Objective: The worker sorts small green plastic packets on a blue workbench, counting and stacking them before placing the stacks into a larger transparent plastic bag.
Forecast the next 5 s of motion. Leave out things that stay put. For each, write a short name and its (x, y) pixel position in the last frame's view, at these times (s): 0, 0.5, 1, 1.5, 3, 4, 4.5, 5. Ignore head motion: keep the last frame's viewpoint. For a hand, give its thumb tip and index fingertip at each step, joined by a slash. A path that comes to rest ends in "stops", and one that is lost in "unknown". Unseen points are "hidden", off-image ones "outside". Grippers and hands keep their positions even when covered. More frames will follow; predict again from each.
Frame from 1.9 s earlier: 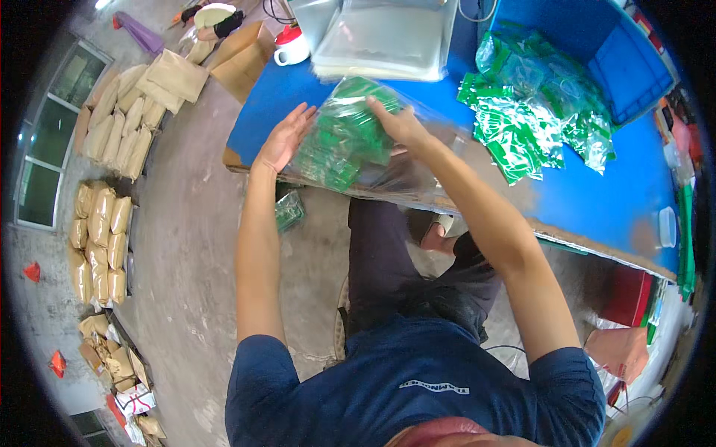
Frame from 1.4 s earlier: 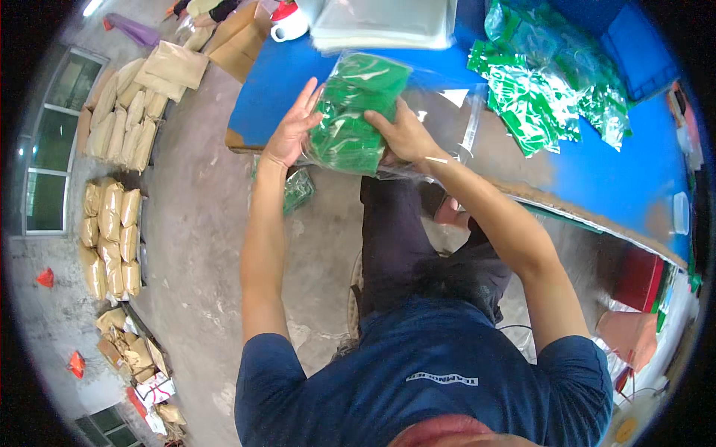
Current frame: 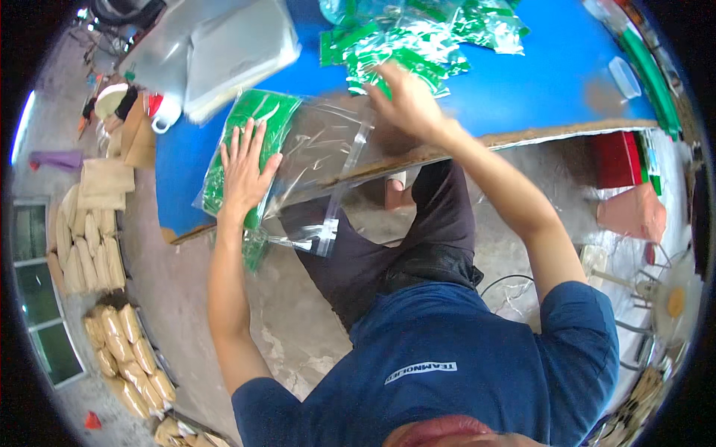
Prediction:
large clear plastic bag with green packets: (282, 165) (237, 172) (226, 173) stops
stack of small green plastic packets: hidden hidden (387, 126) (329, 211) (347, 198) (302, 200) (338, 174) (330, 192)
left hand: (279, 155)/(261, 122) (224, 189)/(230, 155) (385, 198)/(397, 194) (336, 226)/(329, 210) (358, 215)/(360, 191) (325, 223)/(303, 205) (348, 209)/(333, 185) (335, 206)/(335, 193)
right hand: (368, 91)/(371, 71) (391, 85)/(397, 46) (421, 135)/(415, 132) (409, 168)/(397, 147) (381, 149)/(377, 121) (368, 183)/(348, 147) (383, 57)/(391, 52) (354, 153)/(349, 149)

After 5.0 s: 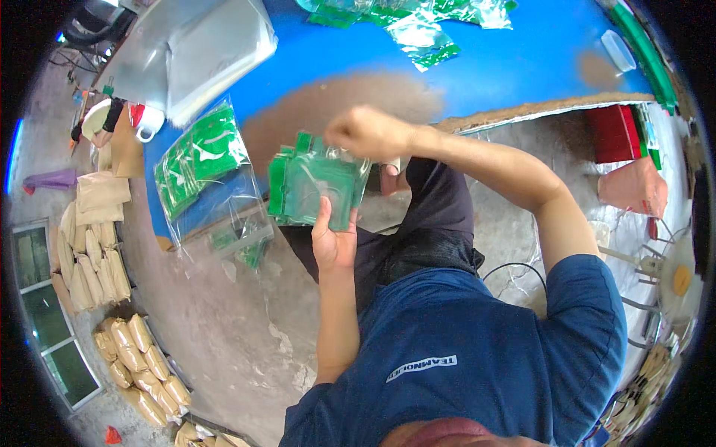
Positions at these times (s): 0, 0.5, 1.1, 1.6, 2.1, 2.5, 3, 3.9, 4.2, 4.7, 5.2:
stack of small green plastic packets: (315, 184) (316, 176) (323, 201) (316, 197) (319, 203) (316, 187) (308, 198) (335, 181) (343, 186) (341, 185) (334, 181)
left hand: (322, 199)/(322, 184) (328, 208)/(315, 187) (335, 231)/(324, 205) (329, 225)/(325, 197) (328, 228)/(322, 204) (324, 208)/(321, 188) (324, 215)/(316, 193) (347, 204)/(341, 183) (346, 215)/(347, 191) (343, 215)/(345, 190) (340, 208)/(341, 184)
right hand: (336, 143)/(331, 138) (342, 152)/(353, 146) (368, 21)/outside (366, 133)/(356, 107) (328, 138)/(331, 108) (349, 86)/(336, 72) (350, 153)/(332, 138) (362, 147)/(357, 135) (406, 128)/(396, 103) (391, 134)/(384, 106) (398, 94)/(402, 76)

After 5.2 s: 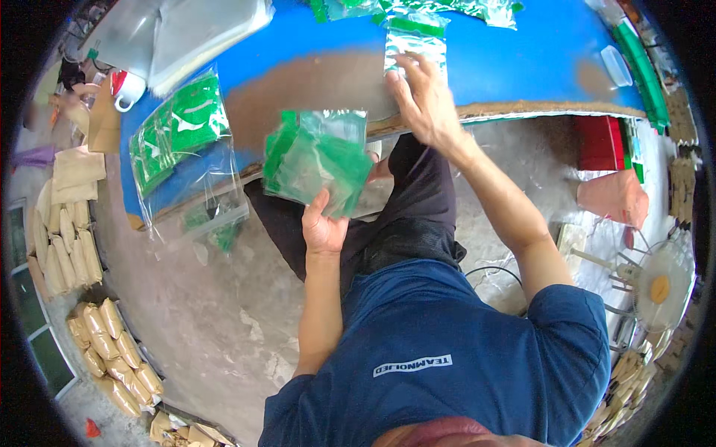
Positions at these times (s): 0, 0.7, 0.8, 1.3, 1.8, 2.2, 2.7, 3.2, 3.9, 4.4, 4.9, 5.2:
stack of small green plastic packets: (315, 163) (304, 165) (303, 165) (290, 185) (304, 175) (280, 178) (294, 169) (292, 162) (295, 166) (302, 166) (303, 166) (293, 176)
left hand: (321, 192)/(322, 167) (304, 209)/(307, 179) (307, 207)/(305, 178) (289, 223)/(302, 182) (301, 203)/(309, 179) (286, 202)/(288, 174) (299, 205)/(298, 179) (296, 205)/(295, 178) (289, 196)/(299, 165) (303, 200)/(307, 165) (298, 208)/(306, 176) (292, 216)/(298, 186)
right hand: (392, 76)/(397, 59) (337, 128)/(330, 117) (315, 61)/(316, 54) (342, 41)/(347, 19) (340, 50)/(343, 21) (325, 100)/(300, 90) (309, 21)/outside (371, 8)/outside (337, 126)/(346, 131) (347, 146)/(335, 132) (368, 15)/outside (338, 91)/(341, 54)

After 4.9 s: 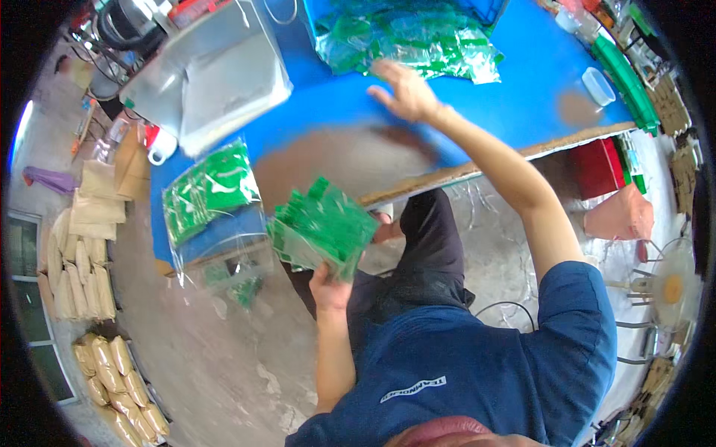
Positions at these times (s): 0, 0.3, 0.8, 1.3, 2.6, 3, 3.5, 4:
stack of small green plastic packets: (322, 228) (313, 237) (321, 228) (288, 181) (314, 136) (317, 163) (316, 160) (345, 184)
left hand: (318, 265)/(325, 237) (313, 273)/(318, 246) (331, 259)/(328, 231) (327, 218)/(317, 199) (328, 176)/(307, 149) (331, 194)/(266, 150) (329, 188)/(291, 154) (298, 192)/(276, 172)
right hand: (370, 91)/(375, 69) (349, 161)/(350, 127) (357, 201)/(339, 182) (337, 207)/(321, 111) (313, 159)/(315, 139) (333, 175)/(329, 114) (327, 170)/(327, 119) (333, 194)/(327, 161)

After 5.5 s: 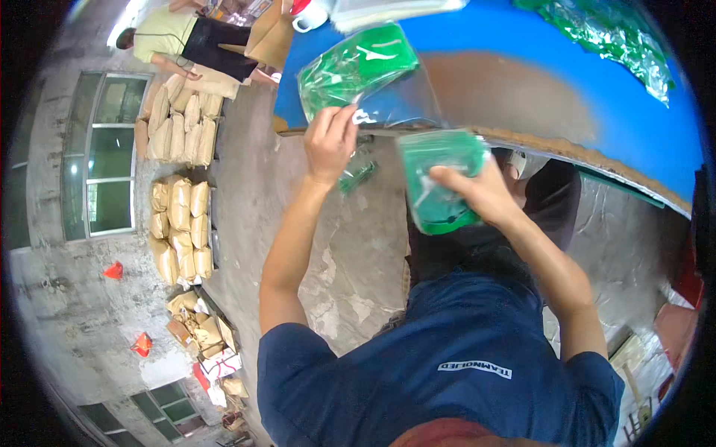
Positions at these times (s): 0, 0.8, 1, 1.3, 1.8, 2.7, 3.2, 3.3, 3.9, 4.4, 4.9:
large clear plastic bag with green packets: (364, 84) (399, 93) (399, 90) (409, 88) (419, 98) (422, 99) (445, 103) (452, 107) (457, 103) (457, 106) (456, 99)
stack of small green plastic packets: (443, 179) (385, 113) (382, 108) (412, 102) (396, 96) (397, 105) (422, 111) (426, 109) (428, 105) (431, 105) (426, 96)
left hand: (348, 119)/(350, 109) (385, 54)/(381, 50) (376, 59)/(372, 55) (394, 49)/(389, 47) (361, 83)/(359, 61) (383, 99)/(363, 73) (406, 112)/(366, 82) (399, 99)/(370, 80) (405, 73)/(396, 58) (412, 72)/(407, 46) (390, 94)/(384, 66)
right hand: (436, 173)/(437, 150) (339, 67)/(333, 82) (344, 65)/(336, 82) (455, 60)/(403, 57) (449, 53)/(413, 59) (414, 45)/(381, 57) (447, 87)/(457, 101) (467, 76)/(473, 103) (457, 56)/(465, 76) (468, 46)/(473, 60) (475, 85)/(484, 102)

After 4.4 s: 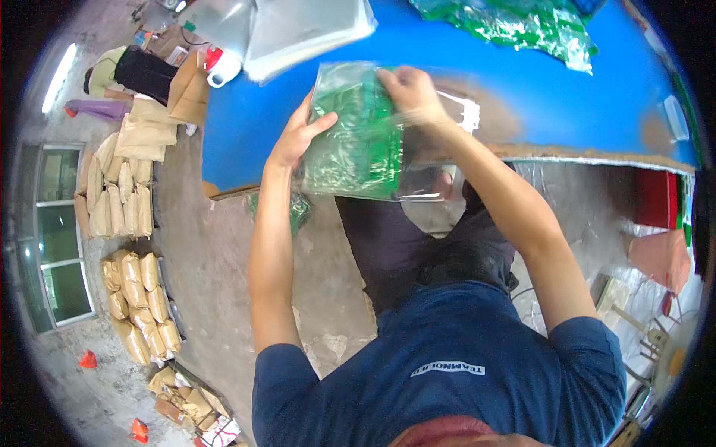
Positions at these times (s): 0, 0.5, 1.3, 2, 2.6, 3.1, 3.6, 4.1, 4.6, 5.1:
large clear plastic bag with green packets: (380, 134) (379, 128) (382, 108) (394, 120) (391, 124) (388, 130) (381, 133) (389, 138) (390, 141) (395, 138)
stack of small green plastic packets: (355, 140) (349, 132) (353, 108) (362, 122) (358, 123) (357, 127) (357, 131) (358, 127) (357, 128) (366, 124)
left hand: (331, 112)/(323, 84) (313, 139)/(303, 110) (338, 123)/(326, 92) (321, 99)/(303, 88) (347, 90)/(339, 69) (342, 88)/(339, 71) (346, 83)/(349, 75) (351, 92)/(345, 67) (342, 98)/(333, 61) (349, 108)/(349, 68)
right hand: (383, 72)/(390, 84) (395, 112)/(407, 125) (364, 117)/(354, 120) (406, 116)/(404, 121) (403, 82)/(406, 59) (414, 99)/(412, 80) (394, 106)/(400, 103) (416, 107)/(416, 75) (420, 130)/(424, 97) (425, 150)/(423, 129)

